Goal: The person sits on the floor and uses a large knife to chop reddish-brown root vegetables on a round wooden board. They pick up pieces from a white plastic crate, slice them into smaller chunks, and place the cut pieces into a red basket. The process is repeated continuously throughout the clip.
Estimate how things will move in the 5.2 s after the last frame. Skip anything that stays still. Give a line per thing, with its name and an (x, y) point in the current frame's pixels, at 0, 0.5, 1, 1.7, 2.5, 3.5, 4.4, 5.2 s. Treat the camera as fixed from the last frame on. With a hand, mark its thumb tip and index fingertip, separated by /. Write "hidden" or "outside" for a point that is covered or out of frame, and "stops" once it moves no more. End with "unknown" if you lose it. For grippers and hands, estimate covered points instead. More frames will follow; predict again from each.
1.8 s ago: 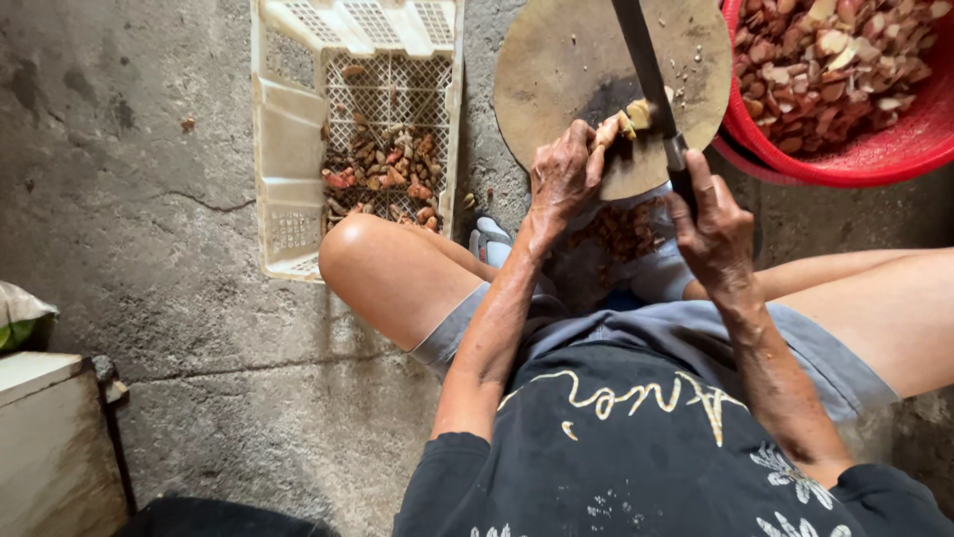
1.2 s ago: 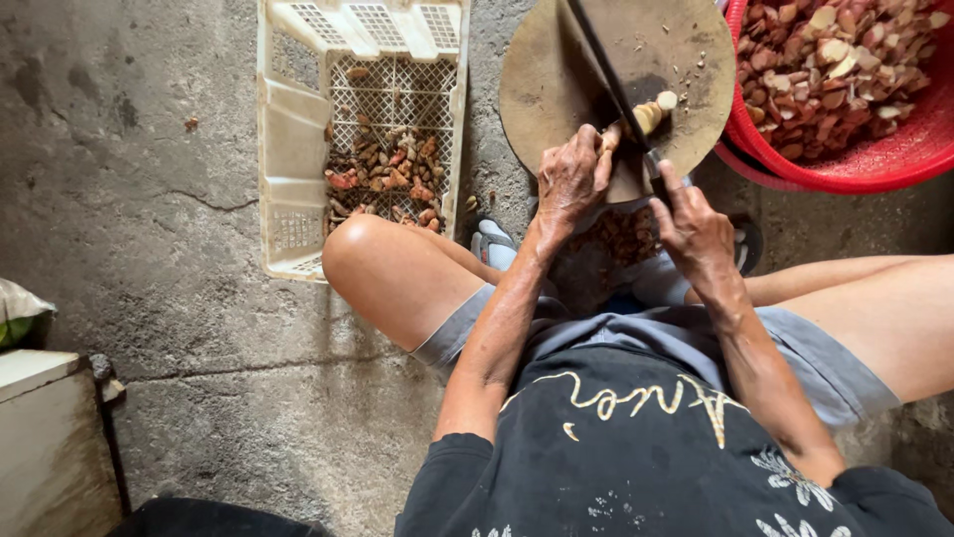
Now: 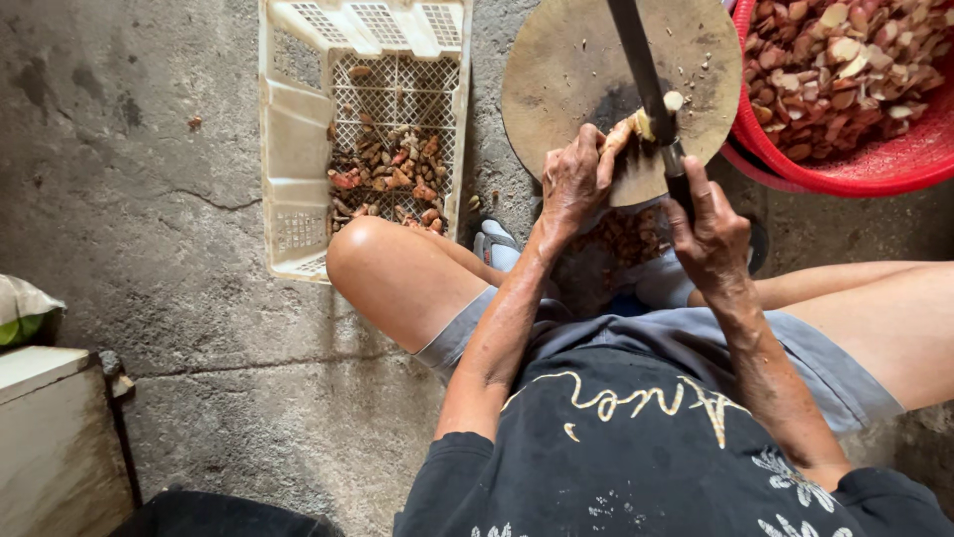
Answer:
large black-handled knife: (650, 92) (630, 105) (633, 102) (593, 114) (593, 124) (636, 114) (738, 104) (711, 110)
pale tan root piece: (628, 130) (629, 135) (621, 137) (626, 137) (624, 143) (609, 148) hidden hidden
left hand: (613, 145)/(600, 142) (612, 144)/(595, 139) (592, 152)/(582, 143) (591, 155)/(582, 148) (590, 165)/(590, 153) (589, 151)/(584, 152) (615, 234)/(606, 231) (341, 193)/(343, 184)
right hand: (666, 205)/(690, 160) (655, 212)/(665, 171) (661, 211)/(682, 165) (643, 218)/(658, 174) (635, 217)/(644, 175) (657, 222)/(679, 176) (737, 221)/(775, 180) (735, 197)/(754, 165)

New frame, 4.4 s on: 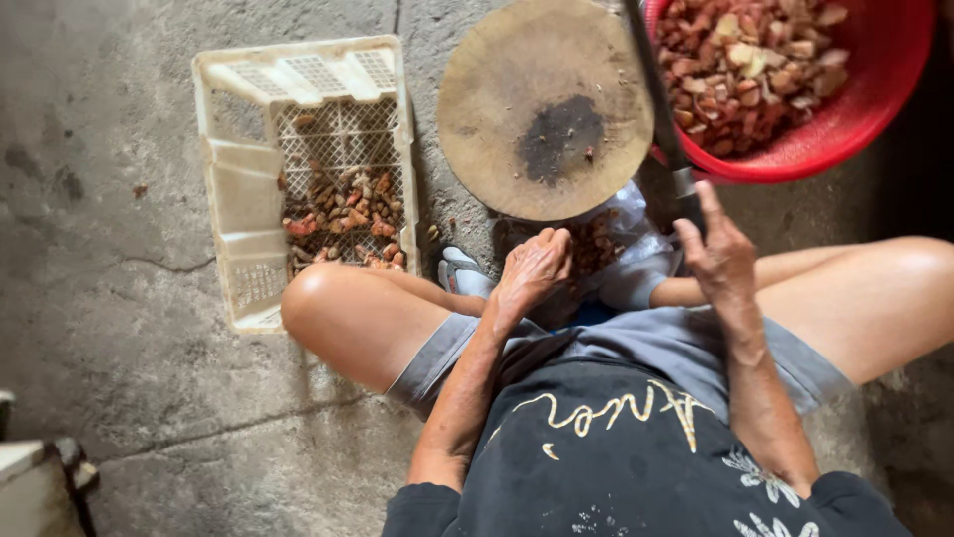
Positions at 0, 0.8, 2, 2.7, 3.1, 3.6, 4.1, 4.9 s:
large black-handled knife: (662, 113) (642, 120) (605, 97) (574, 137) (596, 129) (576, 137) (582, 138) (588, 132)
thick reddish root piece: (301, 227) (301, 227) (461, 136) (562, 161) (567, 154) (568, 159) stops
left hand: (571, 246)/(561, 244) (306, 239)/(308, 230) (459, 165)/(444, 156) (543, 178)/(537, 177) (553, 172)/(555, 156) (556, 165)/(552, 159) (548, 169)/(551, 154) (562, 166)/(559, 156)
right hand: (680, 220)/(707, 177) (676, 197)/(688, 166) (627, 197)/(649, 153) (611, 227)/(625, 178) (619, 217)/(640, 171) (618, 220)/(626, 173) stops

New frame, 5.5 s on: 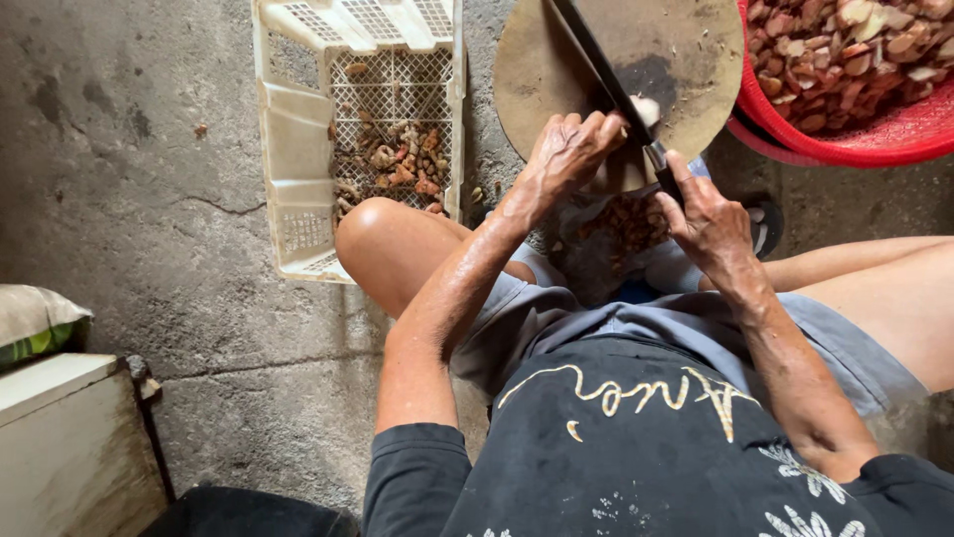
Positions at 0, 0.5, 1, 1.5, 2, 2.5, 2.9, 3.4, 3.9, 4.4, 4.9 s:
large black-handled knife: (619, 95) (647, 81) (608, 87) (599, 91) (626, 87) (632, 79) (660, 75) (620, 95) (649, 82) (625, 93) (622, 90)
thick reddish root piece: (623, 122) (618, 119) (615, 121) (597, 138) (586, 141) (598, 141) (617, 137) (610, 122) (610, 123) (609, 121) (616, 117)
left hand: (606, 140)/(613, 123) (591, 142)/(605, 123) (611, 130)/(606, 119) (592, 162)/(589, 156) (584, 161)/(570, 153) (587, 163)/(575, 153) (593, 147)/(589, 138) (593, 132)/(588, 117) (602, 137)/(593, 124) (605, 140)/(595, 127) (610, 133)/(601, 113)
right hand: (659, 200)/(670, 152) (663, 187)/(683, 137) (662, 188)/(675, 134) (642, 191)/(653, 142) (663, 194)/(678, 144) (667, 192)/(687, 137) (673, 189)/(695, 142) (658, 196)/(671, 150) (659, 190)/(681, 140) (652, 200)/(669, 153) (657, 202)/(675, 154)

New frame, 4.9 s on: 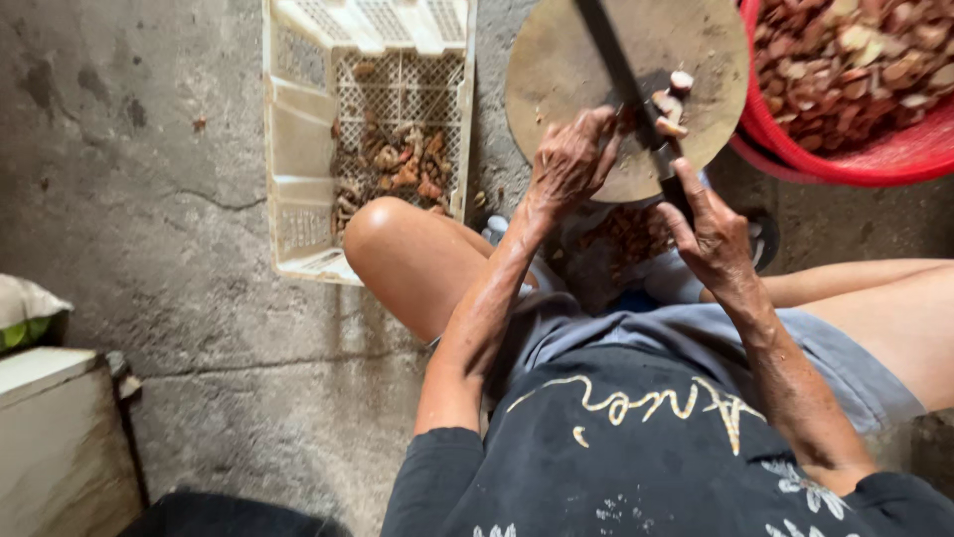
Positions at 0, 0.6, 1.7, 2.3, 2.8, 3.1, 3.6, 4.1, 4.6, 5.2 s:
large black-handled knife: (630, 92) (644, 82) (643, 89) (649, 83) (744, 99) (753, 70) (724, 75) (757, 135) (768, 155) (731, 141)
thick reddish root piece: (623, 119) (611, 131) (601, 139) hidden hidden hidden hidden hidden hidden hidden
left hand: (616, 136)/(608, 115) (606, 141)/(592, 122) (607, 144)/(594, 125) (625, 258)/(608, 244) (597, 249)/(578, 247) (572, 177)/(569, 169) (310, 178)/(315, 174) (413, 201)/(410, 205) (413, 206)/(382, 188) (431, 211)/(425, 202)
right hand: (661, 206)/(681, 159) (672, 200)/(699, 149) (673, 196)/(692, 145) (673, 196)/(694, 147) (750, 220)/(784, 177) (754, 195)/(792, 152) (754, 183)/(776, 138) (769, 190)/(775, 180) (771, 187)/(775, 192) (735, 190)/(744, 172)

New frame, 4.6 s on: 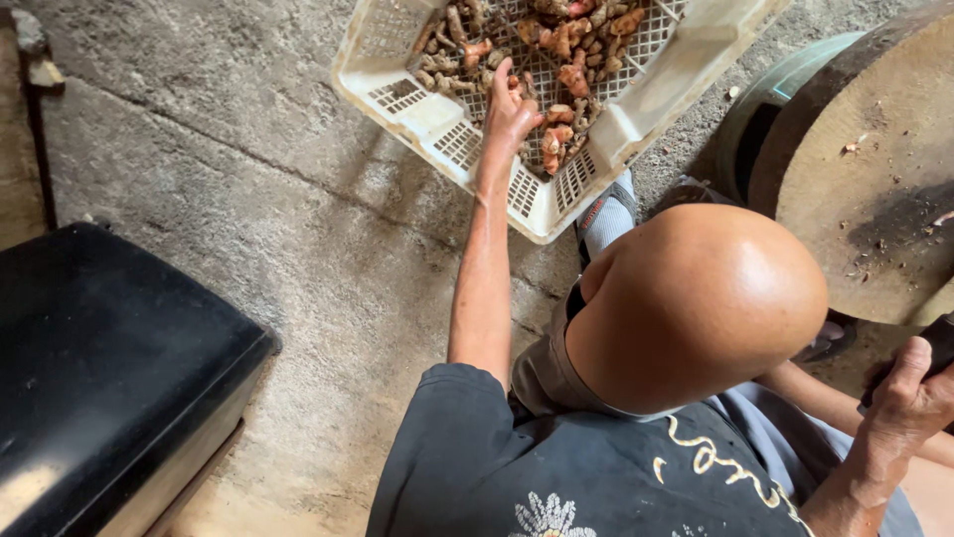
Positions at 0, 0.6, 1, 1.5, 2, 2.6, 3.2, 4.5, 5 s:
large black-handled knife: (939, 321) (927, 290) outside outside outside (917, 202) (913, 203) (928, 235) (949, 246)
large bent reddish-brown root: hidden hidden (609, 62) (893, 181) (859, 201) (857, 208) (850, 223) (869, 223) (890, 181)
slender knobby reddish root: hidden hidden (662, 89) outside outside stops
left hand: (531, 106)/(505, 56) (537, 117)/(535, 100) (592, 9)/outside (919, 130)/(937, 99) (861, 167)/(845, 149) (853, 176)/(845, 160) (819, 206)/(817, 187) (827, 273)/(804, 258) (818, 189)/(836, 163)
right hand: (915, 351)/(908, 353) (886, 335)/(906, 323) (884, 336)/(944, 322) (856, 295)/(930, 277) (859, 306)/(951, 296) (827, 311)/(892, 286) (828, 299)/(897, 275) (839, 327)/(907, 307) (847, 327)/(921, 315)

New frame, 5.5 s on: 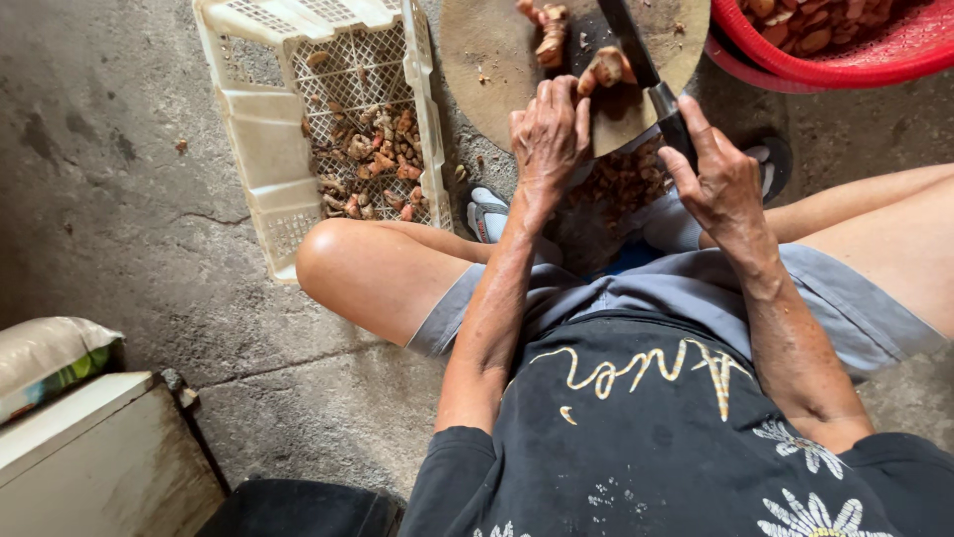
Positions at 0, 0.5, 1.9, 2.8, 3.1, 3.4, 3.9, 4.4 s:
large black-handled knife: (635, 48) (758, 21) (693, 9) (625, 33) (647, 26) (632, 30) (651, 17) (646, 24)
large bent reddish-brown root: (605, 67) (599, 54) (617, 49) (606, 54) (607, 49) (604, 46) (618, 49) (615, 50)
slender knobby reddish root: (549, 30) (549, 30) (549, 30) (506, 56) (504, 77) stops
left hand: (586, 100)/(574, 84) (662, 114)/(653, 53) (604, 88)/(588, 76) (529, 86)/(525, 67) (590, 87)/(576, 69) (593, 87)/(582, 73) stops
right hand: (664, 154)/(689, 97) (748, 135)/(795, 80) (692, 129)/(732, 74) (656, 145)/(676, 87) (668, 143)/(699, 84) (668, 130)/(684, 72) (666, 128)/(692, 74) (663, 138)/(687, 85)

